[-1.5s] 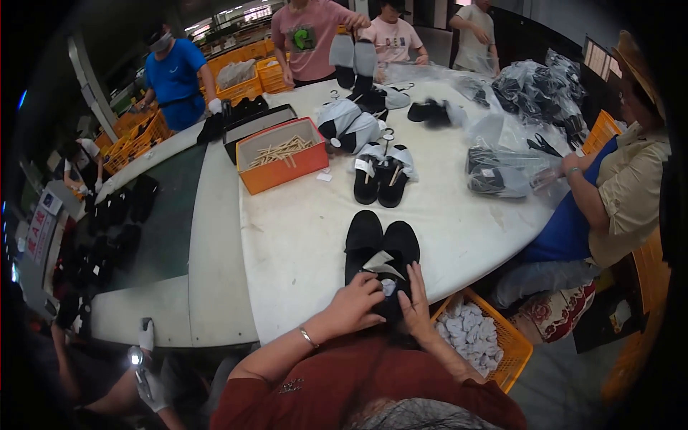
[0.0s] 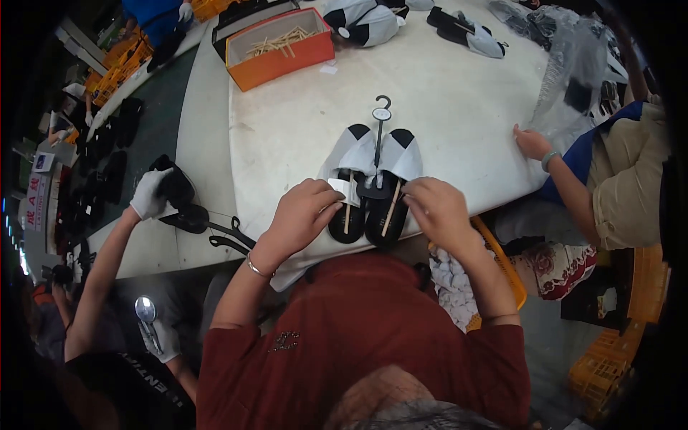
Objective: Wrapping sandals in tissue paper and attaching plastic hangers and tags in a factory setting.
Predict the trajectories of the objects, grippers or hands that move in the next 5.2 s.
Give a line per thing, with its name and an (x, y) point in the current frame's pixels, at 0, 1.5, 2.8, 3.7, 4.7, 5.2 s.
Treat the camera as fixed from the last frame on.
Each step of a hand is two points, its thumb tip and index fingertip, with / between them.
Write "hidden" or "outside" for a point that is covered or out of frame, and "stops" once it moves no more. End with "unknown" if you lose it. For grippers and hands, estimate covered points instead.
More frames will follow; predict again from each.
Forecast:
black slipper with price tag: (349, 185) (341, 175) (322, 176) (329, 176) (334, 172) (333, 164)
black slipper with round sticker: (392, 188) (381, 169) (369, 183) (365, 185) (371, 183) (376, 168)
black plastic hanger: (378, 150) (378, 150) (378, 150) (364, 200) (308, 274) (308, 274)
wooden stick: (348, 204) (347, 181) (282, 47) hidden hidden hidden
wooden stick: (391, 207) (391, 201) (301, 37) hidden hidden hidden
crumpled paper wad: hidden hidden (321, 172) (321, 172) (322, 145) (492, 199)
crumpled paper wad: hidden hidden hidden (369, 173) (381, 157) (517, 197)
left hand: (336, 204)/(338, 189) (344, 243)/(341, 227) (265, 37)/(260, 22) (366, 232)/(293, 180) (311, 136)/(309, 131) (479, 197)/(473, 188)
right hand: (408, 202)/(405, 189) (399, 233)/(395, 217) (305, 36)/(304, 27) (342, 127)/(343, 129) (385, 159)/(382, 159) (523, 207)/(529, 211)

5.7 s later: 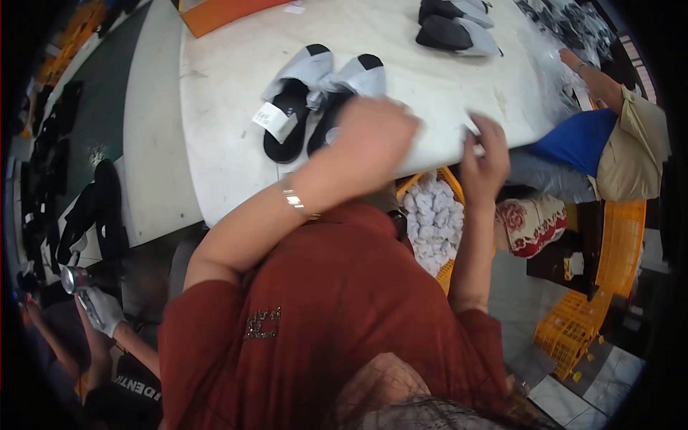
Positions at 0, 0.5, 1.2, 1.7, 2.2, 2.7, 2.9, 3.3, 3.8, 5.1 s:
black slipper with price tag: (294, 105) (294, 105) (294, 105) (292, 102) (292, 95) (343, 89) (358, 95) (283, 85) (125, 125) (125, 126)
black slipper with round sticker: (344, 99) (344, 104) (360, 135) (349, 134) (349, 134) (349, 134) (366, 142) (305, 100) (153, 116) (155, 117)
black plastic hanger: (268, 230) (268, 230) (268, 230) (268, 230) (268, 230) (268, 230) (268, 230) (268, 230) (174, 182) (140, 186)
white tissue sheet: (360, 78) (375, 90) (451, 57) (374, 36) (396, 35) outside (480, 21) (412, 35) (468, 44) (528, 8)
white tissue sheet: (302, 71) (302, 71) (302, 71) (282, 77) (293, 69) outside (509, 32) (483, 47) (538, 49) (540, 23)
left hand: (403, 139)/(396, 136) (340, 128)/(334, 119) (340, 164)/(339, 158) (304, 128)/(300, 112) (273, 117)/(268, 111) (322, 107)/(316, 103) (370, 127)/(351, 110) (290, 105)/(281, 86) (138, 134)/(118, 127) (433, 12)/outside
right hand: (470, 132)/(472, 113) (420, 109)/(424, 106) (536, 33)/(537, 28) (318, 89)/(294, 59) (385, 28)/(393, 28) (554, 26)/(564, 2) (525, 77)/(532, 52) (498, 91)/(494, 72) (542, 71)/(544, 64) (448, 45)/(464, 54)

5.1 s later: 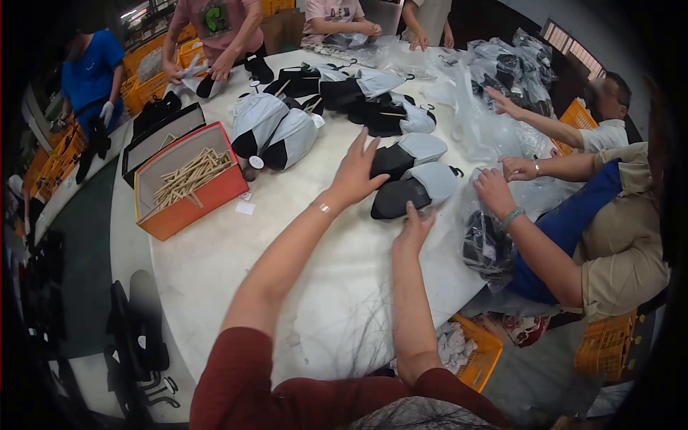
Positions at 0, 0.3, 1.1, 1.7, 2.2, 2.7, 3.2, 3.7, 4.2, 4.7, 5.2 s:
black slipper with price tag: (406, 156) (387, 200) (251, 363) (257, 353) (251, 354) (251, 354) (251, 354) (251, 354) (251, 354) (257, 345) (254, 343)
black slipper with round sticker: (413, 191) (403, 222) (284, 356) (289, 352) (273, 357) (273, 357) (273, 357) (273, 357) (273, 357) (273, 357) (311, 285)
black plastic hanger: (451, 172) (451, 172) (451, 172) (451, 172) (451, 172) (451, 172) (451, 172) (294, 254) (340, 372) (331, 370) (328, 407)
wooden stick: hidden hidden (267, 379) (264, 359) (254, 392) (208, 278) (194, 205) hidden hidden hidden hidden
wooden stick: hidden hidden (307, 381) (310, 369) (296, 357) hidden hidden hidden hidden hidden hidden
crumpled paper wad: hidden hidden hidden hidden hidden hidden hidden hidden (243, 360) (228, 363) (212, 366)
crumpled paper wad: hidden hidden hidden hidden hidden hidden hidden hidden hidden (271, 382) (368, 358)
white tissue sheet: (435, 181) (418, 178) (259, 346) stops
white tissue sheet: (423, 147) (392, 174) (235, 336) stops
left hand: (387, 174)/(377, 138) (373, 214)/(362, 202) (265, 390)/(250, 373) (277, 403)/(273, 394) (264, 406)/(243, 373) (237, 247)/(242, 226) (190, 170)/(197, 155) (338, 404)/(351, 380) (336, 393)/(338, 369) (255, 340)/(254, 330) (195, 330)/(197, 327)
right hand: (409, 203)/(427, 200) (397, 227)/(422, 202) (314, 368)/(291, 340) (322, 383)/(321, 377) (300, 363)/(276, 339) (279, 259)/(272, 230) (306, 294)/(298, 281) (254, 244)/(246, 229) (283, 357)/(268, 336) (397, 413)/(321, 403) (305, 270)/(304, 270)

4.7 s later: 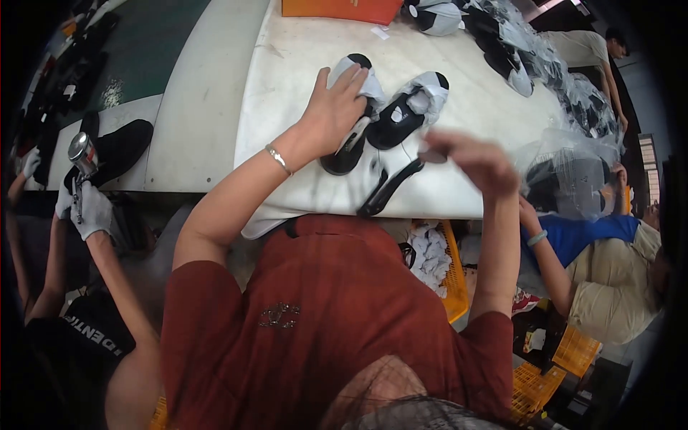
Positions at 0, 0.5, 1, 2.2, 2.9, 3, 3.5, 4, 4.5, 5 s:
black slipper with price tag: (349, 116) (345, 115) (345, 115) hidden (340, 113) (343, 116) (387, 103) (387, 129) (176, 75) (149, 108)
black slipper with round sticker: (407, 111) (404, 111) (409, 102) (419, 99) (412, 171) (412, 171) (412, 171) (423, 167) (221, 74) (184, 96)
black plastic hanger: (394, 181) (351, 231) (351, 231) (351, 231) (351, 231) (351, 231) (351, 231) (351, 231) (217, 170) (193, 155)
crumpled paper wad: (345, 92) (335, 81) (494, 184) hidden hidden hidden hidden hidden hidden hidden
crumpled paper wad: (419, 102) (477, 149) (509, 181) hidden hidden hidden hidden hidden hidden hidden
white tissue sheet: (428, 91) (428, 91) (428, 91) (411, 53) (441, 57) (434, 56) (484, 29) (590, 94) (571, 156) (568, 75)
white tissue sheet: (360, 81) (360, 81) (360, 81) hidden (349, 88) (345, 87) (406, 46) (603, 113) (553, 135) (557, 72)
black slipper with price tag: hidden hidden hidden hidden (469, 82) (469, 82) (469, 82) (469, 82) (469, 82) (456, 79)
black plastic hanger: hidden hidden hidden hidden hidden hidden hidden (452, 95) (452, 95) (430, 78)
white tissue sheet: hidden hidden hidden hidden hidden hidden hidden (462, 79) (462, 79) (423, 74)
left hand: (348, 112)/(354, 103) (322, 59)/(325, 58) (488, 170)/(488, 162) (360, 171)/(364, 157) (375, 172)/(373, 146) (368, 156)/(368, 138) (348, 146)/(364, 144) (369, 204)/(381, 177) (183, 127)/(170, 116) (160, 152)/(153, 132)
right hand: (521, 168)/(439, 154) (407, 98)/(404, 99) (509, 192)/(513, 198) (503, 17)/(497, 12) (376, 115)/(356, 80) (369, 108)/(357, 91) (480, 25)/(483, 22) (614, 132)/(620, 138) (539, 163)/(544, 156) (441, 45)/(451, 47)

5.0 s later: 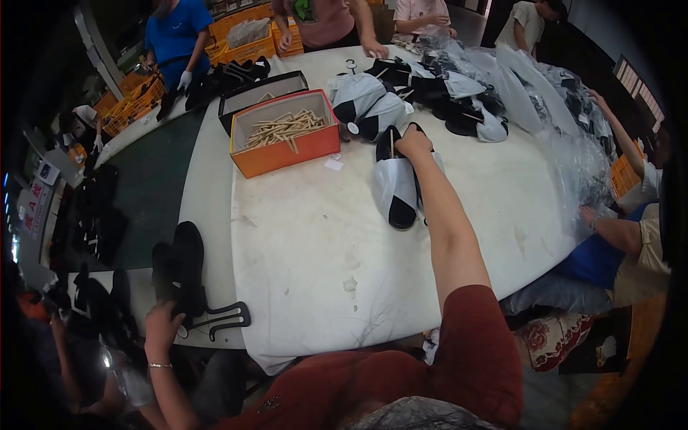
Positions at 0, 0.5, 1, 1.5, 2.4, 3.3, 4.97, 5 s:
black slipper with price tag: (421, 172) (316, 260) (316, 266) (319, 280) (319, 280) (317, 270) (324, 261) (324, 261)
black slipper with round sticker: (394, 177) (351, 248) (348, 250) (334, 302) (326, 299) (343, 301) (362, 292) (356, 295)
black plastic hanger: (382, 204) (312, 221) (280, 272) (280, 272) (280, 272) (357, 244) (341, 360) (341, 360)
wooden stick: (412, 133) (412, 133) (334, 247) (353, 223) hidden hidden hidden hidden
wooden stick: (391, 145) (391, 145) (373, 246) (366, 286) (345, 127) hidden hidden hidden
crumpled paper wad: hidden hidden hidden hidden hidden hidden (383, 270) (368, 280)
white tissue sheet: (394, 185) (343, 222) (360, 267) stops
white tissue sheet: (378, 198) (306, 238) (288, 268) stops
left hand: (183, 318)/(173, 303) (324, 296)/(328, 279) (339, 312)/(334, 304) (306, 283)/(305, 276) (279, 146)/(282, 137) (348, 341)/(290, 305) (295, 217)/(297, 212) (309, 222)/(307, 215)
right hand: (397, 141)/(408, 136) (375, 272)/(351, 264) (387, 268)/(374, 271) (350, 313)/(348, 311) (372, 261)/(365, 243) (359, 198)/(358, 195) (398, 275)/(396, 270) (393, 276)/(389, 272)

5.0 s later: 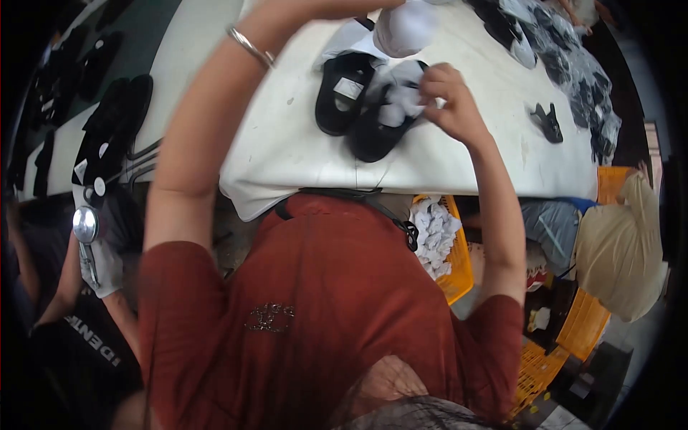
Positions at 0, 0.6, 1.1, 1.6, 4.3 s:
black slipper with round sticker: (388, 113) (410, 99) (400, 107) (415, 153) (228, 39)
black plastic hanger: (344, 196) hidden hidden hidden (296, 142)
crumpled paper wad: (405, 29) (480, 212) hidden hidden hidden
crumpled paper wad: (402, 104) (473, 231) hidden hidden hidden
white tissue sheet: (402, 78) (402, 78) (411, 88) (468, 94) hidden
left hand: outside (435, 148)/(433, 132) (395, 147)/(390, 143) (388, 165)/(390, 159) (296, 124)/(300, 114)
right hand: (430, 108)/(430, 101) (481, 222)/(489, 206) (418, 134)/(416, 103) (534, 88)/(535, 84) (416, 61)/(411, 50)

